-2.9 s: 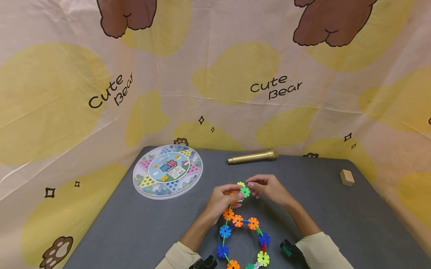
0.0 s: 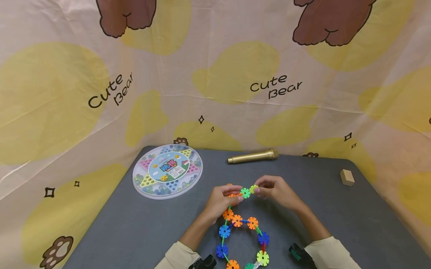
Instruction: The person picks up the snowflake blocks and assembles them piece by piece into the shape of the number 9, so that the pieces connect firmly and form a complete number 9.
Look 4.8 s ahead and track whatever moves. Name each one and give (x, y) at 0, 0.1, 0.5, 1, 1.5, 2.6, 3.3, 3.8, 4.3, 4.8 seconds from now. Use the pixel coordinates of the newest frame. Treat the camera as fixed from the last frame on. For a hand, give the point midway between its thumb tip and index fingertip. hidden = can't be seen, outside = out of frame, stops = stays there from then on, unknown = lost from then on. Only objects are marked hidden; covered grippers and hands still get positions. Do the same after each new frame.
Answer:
white snowflake block: hidden hidden hidden hidden hidden hidden hidden hidden (244, 200) (257, 191)
right hand: (252, 189) (252, 190) (250, 190) (251, 191) (250, 193) (240, 190) (236, 196) (238, 198) (242, 198) (254, 190)

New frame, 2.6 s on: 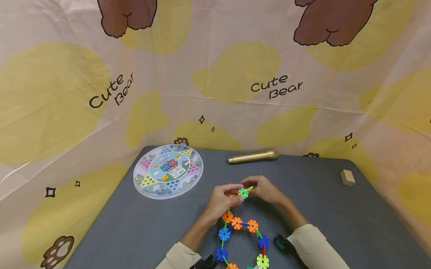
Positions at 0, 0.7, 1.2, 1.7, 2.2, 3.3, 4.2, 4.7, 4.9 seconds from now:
white snowflake block: hidden hidden hidden (245, 200) (257, 191) (257, 187) stops
right hand: (240, 190) (237, 196) (238, 198) (243, 198) (255, 190) (255, 187) (252, 188) (252, 189) (253, 185)

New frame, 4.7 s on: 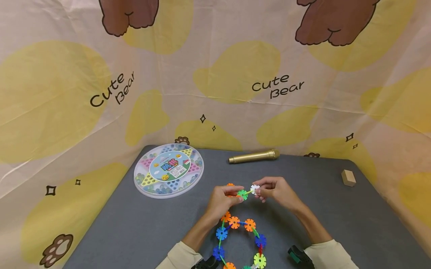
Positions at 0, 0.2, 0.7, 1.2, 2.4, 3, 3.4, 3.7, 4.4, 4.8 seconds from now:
orange snowflake block: (230, 185) (230, 185) hidden hidden hidden (262, 185) stops
right hand: (252, 189) (253, 185) (243, 185) (229, 185) (238, 192) (257, 188) (263, 186) stops

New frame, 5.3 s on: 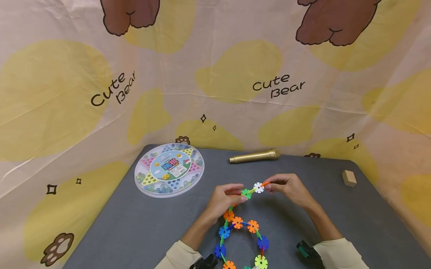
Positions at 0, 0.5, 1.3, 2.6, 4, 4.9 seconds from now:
multicolored snowflake block assembly: (238, 223) (239, 223) (241, 225) (243, 218) (233, 192) (231, 191)
green snowflake block: (246, 194) (248, 195) (250, 196) (248, 197) (241, 215) (238, 221)
yellow-green snowflake block: (253, 191) (254, 191) (256, 193) (254, 195) (249, 217) (244, 225)
white snowflake block: (259, 188) (260, 188) (261, 190) (261, 194) (255, 217) (250, 228)
orange snowflake block: (265, 184) (267, 184) (268, 186) (267, 192) (261, 218) (258, 232)
left hand: (243, 192) (228, 210) (228, 252) (234, 233) (222, 175) (219, 173)
right hand: (263, 186) (265, 187) (266, 188) (265, 193) (256, 218) (258, 218)

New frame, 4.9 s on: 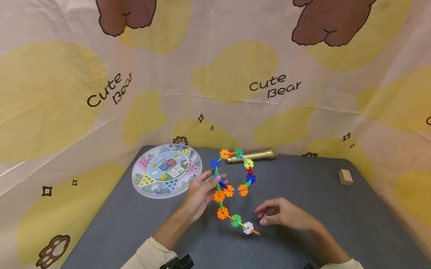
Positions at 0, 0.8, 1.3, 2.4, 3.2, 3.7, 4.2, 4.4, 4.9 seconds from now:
multicolored snowflake block assembly: (229, 191) (234, 197) (239, 202) (240, 198) (248, 197) (254, 200) (255, 204) stops
green snowflake block: (236, 220) (240, 229) (242, 236) (232, 229) (237, 226) (238, 229) (241, 231) (241, 231) (245, 231)
yellow-green snowflake block: (242, 224) (246, 235) (249, 242) (235, 234) (234, 234) (233, 234) (235, 235) stops
white snowflake block: (248, 228) (253, 240) (255, 247) (235, 238) (229, 236) (228, 238) (225, 239) (226, 240) (231, 241)
orange snowflake block: (255, 232) (261, 245) (263, 253) (239, 241) (225, 236) (220, 239) (216, 238) (217, 238) (222, 241)
left hand: (217, 173) (222, 179) (227, 183) (227, 188) (237, 225) (236, 227) (237, 231) (238, 231) (242, 231)
right hand: (256, 218) (245, 165) (235, 168) (241, 160) (253, 158) (256, 163) (260, 168) (259, 168) (253, 169)

